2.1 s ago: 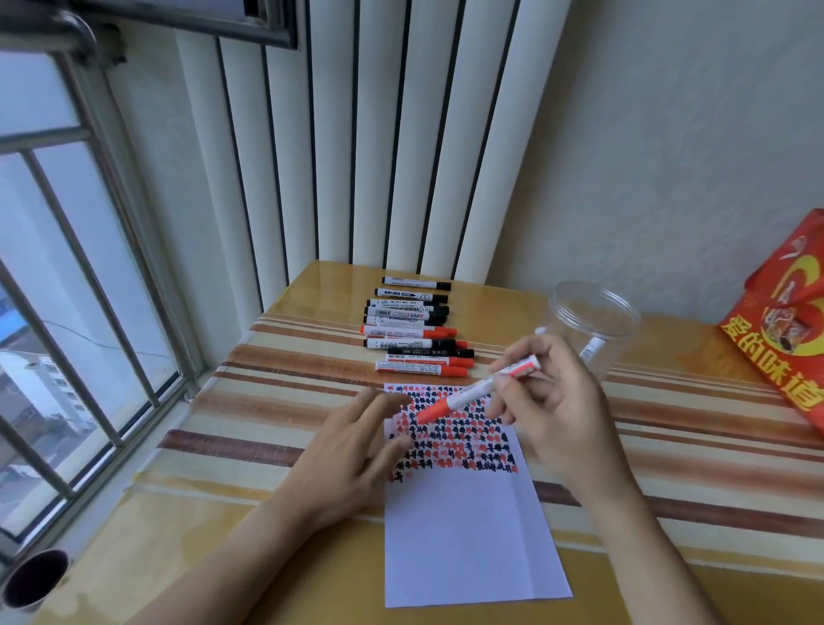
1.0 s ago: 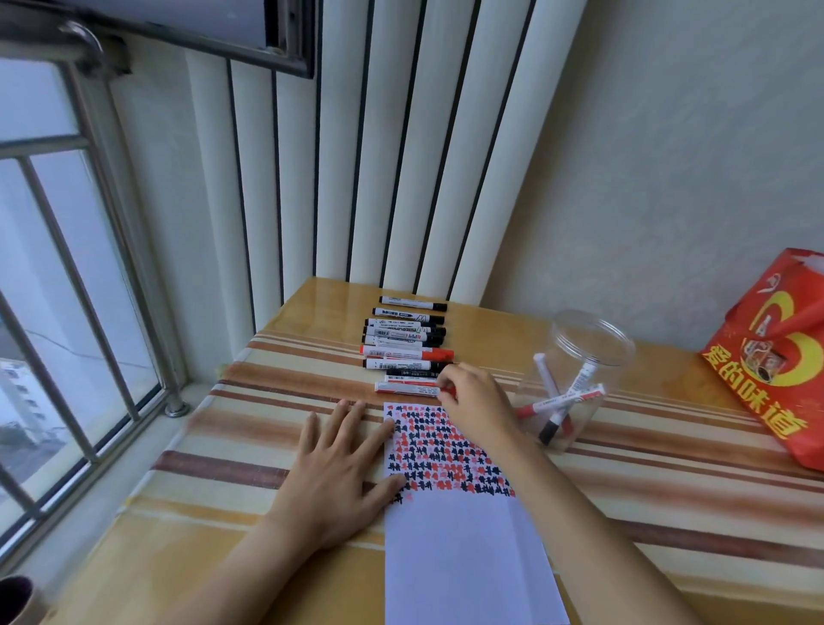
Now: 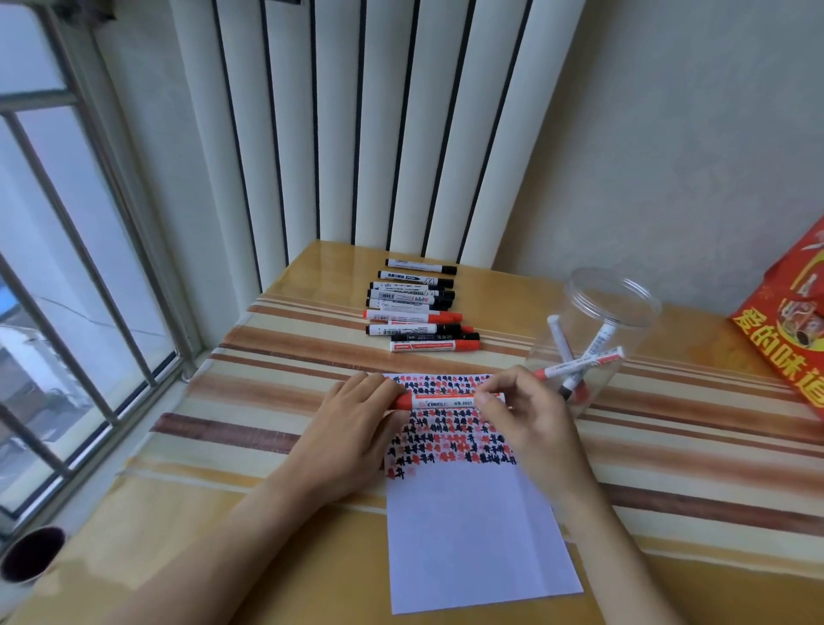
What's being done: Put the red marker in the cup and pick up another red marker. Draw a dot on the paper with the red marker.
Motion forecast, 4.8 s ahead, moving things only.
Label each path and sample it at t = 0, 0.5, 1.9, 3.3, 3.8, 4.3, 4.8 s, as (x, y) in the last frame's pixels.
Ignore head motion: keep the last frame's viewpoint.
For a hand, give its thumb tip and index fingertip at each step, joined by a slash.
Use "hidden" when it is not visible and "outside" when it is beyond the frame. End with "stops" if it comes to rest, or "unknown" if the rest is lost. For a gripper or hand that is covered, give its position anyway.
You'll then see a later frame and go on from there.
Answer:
red marker with white barrel: (442, 402) (431, 418) (479, 411) (471, 446) (470, 447) (472, 448) (481, 445)
red marker cap: (402, 402) (416, 417) (397, 356) stops
left hand: (405, 407)/(400, 408) (414, 405)/(403, 421) (406, 441)/(398, 389) (412, 477)/(406, 395) (411, 476)/(406, 394) (411, 476)/(406, 395) (409, 451)/(406, 390)
right hand: (479, 393)/(483, 398) (421, 421)/(428, 422) (472, 407)/(462, 384) (434, 441)/(449, 453) (432, 445)/(446, 456) (435, 444)/(448, 456) (440, 441)/(454, 456)

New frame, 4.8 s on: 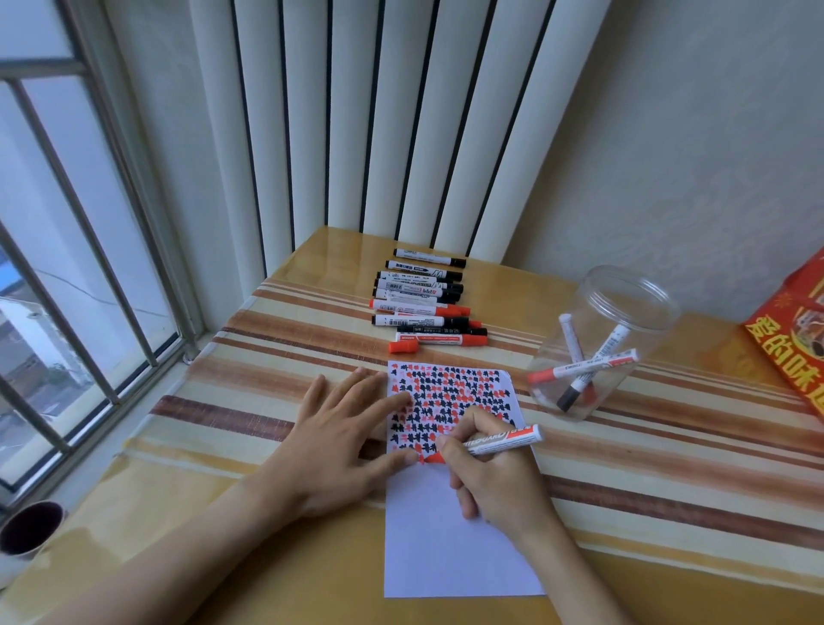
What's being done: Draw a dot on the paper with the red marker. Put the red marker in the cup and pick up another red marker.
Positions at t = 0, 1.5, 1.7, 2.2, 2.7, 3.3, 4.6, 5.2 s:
red marker with white barrel: (488, 445) (491, 443) (484, 442) (460, 433) (450, 439) (635, 282) (584, 367) (584, 367)
red marker with white barrel: (443, 339) (443, 339) (443, 339) (443, 339) (443, 339) (443, 339) (430, 339) (459, 396)
red marker cap: (404, 347) (416, 414) (418, 421) (413, 422) (409, 429) (561, 301) (541, 378) (541, 378)
red marker cap: (475, 340) (475, 340) (475, 340) (475, 340) (475, 340) (475, 340) hidden (412, 411)
left hand: (413, 447)/(411, 385) (398, 414)/(406, 403) (408, 426)/(425, 404) (414, 424)/(417, 406) (412, 427)/(417, 413) (404, 417)/(405, 371) (405, 419)/(406, 375) (415, 415)/(419, 399)
right hand: (444, 438)/(458, 454) (462, 428)/(457, 428) (455, 427)/(446, 428) (463, 439)/(457, 425) (440, 444)/(449, 439) (678, 261)/(690, 253) (462, 337)/(455, 329) (435, 409)/(433, 404)

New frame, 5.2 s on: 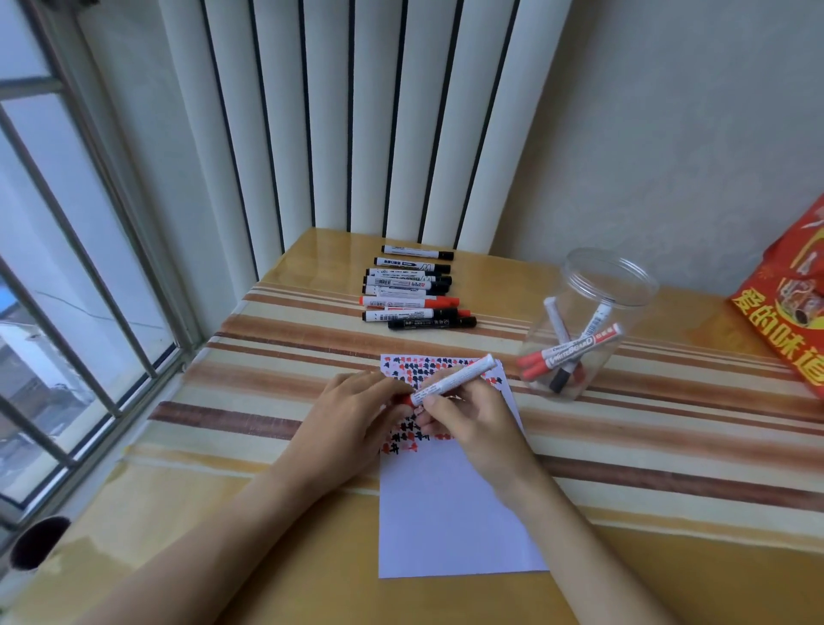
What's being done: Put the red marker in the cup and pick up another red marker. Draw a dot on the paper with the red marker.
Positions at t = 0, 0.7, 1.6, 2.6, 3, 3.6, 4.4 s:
red marker with white barrel: (448, 383) (426, 415) (472, 393) (481, 418) (479, 416) stops
red marker cap: (404, 401) (417, 414) (451, 412) stops
left hand: (407, 403)/(410, 389) (409, 406)/(393, 420) (394, 399)/(403, 383) (393, 413)/(406, 367) stops
right hand: (426, 397)/(424, 393) (413, 423)/(427, 417) (451, 392)/(461, 379) (440, 398)/(434, 409) (436, 417)/(454, 426) stops

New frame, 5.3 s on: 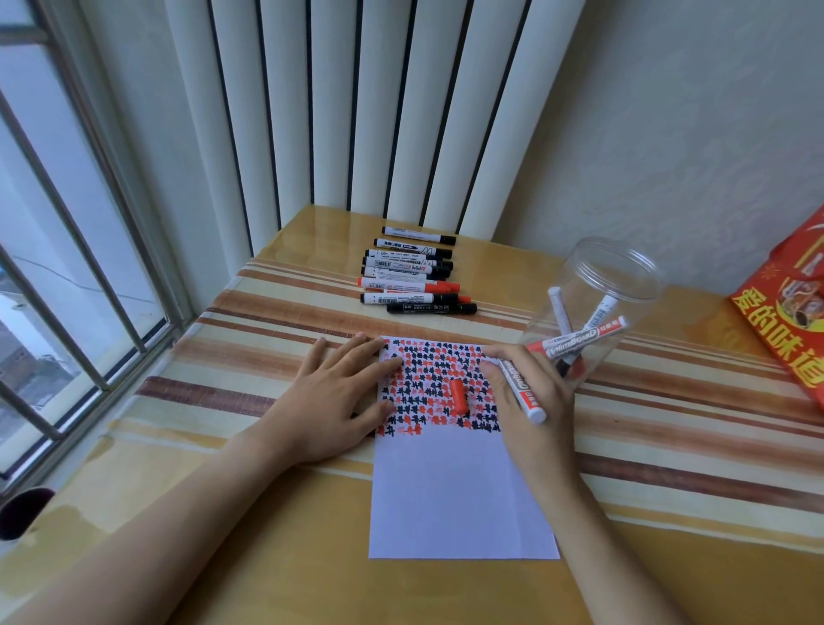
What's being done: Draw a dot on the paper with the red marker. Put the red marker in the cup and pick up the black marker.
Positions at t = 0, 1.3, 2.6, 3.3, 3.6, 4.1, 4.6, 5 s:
red marker with white barrel: (518, 385) (475, 404) (431, 392) (629, 248) (570, 335) stops
black marker with white barrel: (408, 299) (408, 299) (408, 299) (408, 299) (408, 299) (408, 299) (408, 300) (428, 339)
all-black marker: (431, 308) (431, 308) (431, 308) (431, 308) (431, 308) (431, 308) (425, 315) (437, 328)
red marker cap: (458, 397) (397, 379) (393, 386) (577, 277) (529, 347) stops
black marker cap: (445, 299) (445, 299) (445, 299) (445, 299) (445, 299) (445, 299) (430, 321) (415, 342)
left hand: (393, 398)/(403, 352) (399, 389)/(395, 374) (390, 380)/(396, 374) (398, 392)/(406, 364) (398, 393)/(405, 366) (394, 390)/(403, 363) (389, 381)/(401, 359) (398, 376)/(418, 355)
right hand: (490, 363)/(488, 362) (449, 389)/(460, 395) (427, 397)/(436, 391) (651, 224)/(656, 215) (576, 251)/(590, 291) (483, 263)/(475, 268) (455, 301)/(446, 289) (406, 382)/(404, 371)

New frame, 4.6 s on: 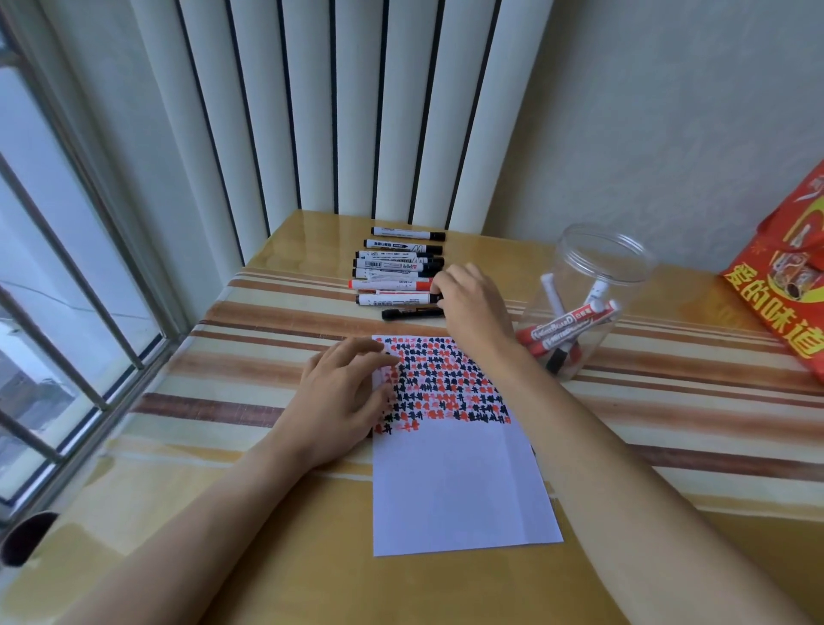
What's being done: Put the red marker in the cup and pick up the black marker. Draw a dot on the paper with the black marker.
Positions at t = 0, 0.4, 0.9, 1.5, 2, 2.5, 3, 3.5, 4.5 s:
black marker with white barrel: (400, 299) (422, 336) (431, 379) (410, 389) (419, 392) (472, 361) (473, 367) (477, 387) (483, 408)
black marker cap: (425, 320) (411, 342) (391, 374) (398, 386) (406, 387) (404, 378) stops
left hand: (386, 382)/(397, 359) (394, 376)/(413, 353) (396, 376)/(404, 359) (399, 377)/(386, 392) (401, 378)/(395, 388) (413, 380)/(406, 348) (391, 405)/(389, 347) (386, 398)/(387, 346) (388, 397)/(387, 346)
right hand: (448, 297)/(437, 286) (403, 382)/(400, 370) (435, 369)/(444, 346) (404, 393)/(416, 388) (407, 399)/(421, 388) (471, 363)/(469, 346) (468, 366)/(456, 328) (434, 382)/(434, 382) (435, 407)/(456, 417)

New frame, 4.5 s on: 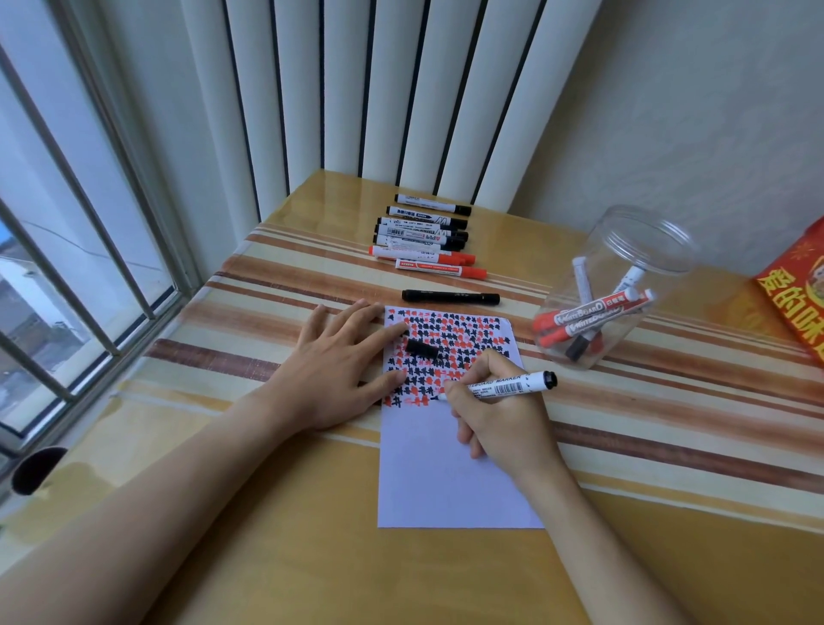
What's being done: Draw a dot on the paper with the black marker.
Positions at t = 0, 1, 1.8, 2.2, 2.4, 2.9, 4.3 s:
black marker with white barrel: (500, 388) (500, 387) (515, 375) (500, 377) (489, 370) (462, 372) (589, 266)
black marker cap: (422, 349) (422, 349) (416, 350) (424, 364) (420, 354) (410, 354) (509, 282)
left hand: (404, 367)/(405, 316) (402, 367)/(405, 316) (410, 357)/(419, 341) (422, 369)/(434, 358) (417, 357)/(427, 344) (409, 358)/(410, 352) (400, 342)/(405, 314)
right hand: (450, 382)/(471, 394) (449, 379)/(470, 394) (463, 359)/(478, 362) (448, 373)/(458, 372) (497, 350)/(460, 358) (458, 383)/(462, 370) (625, 258)/(652, 238)

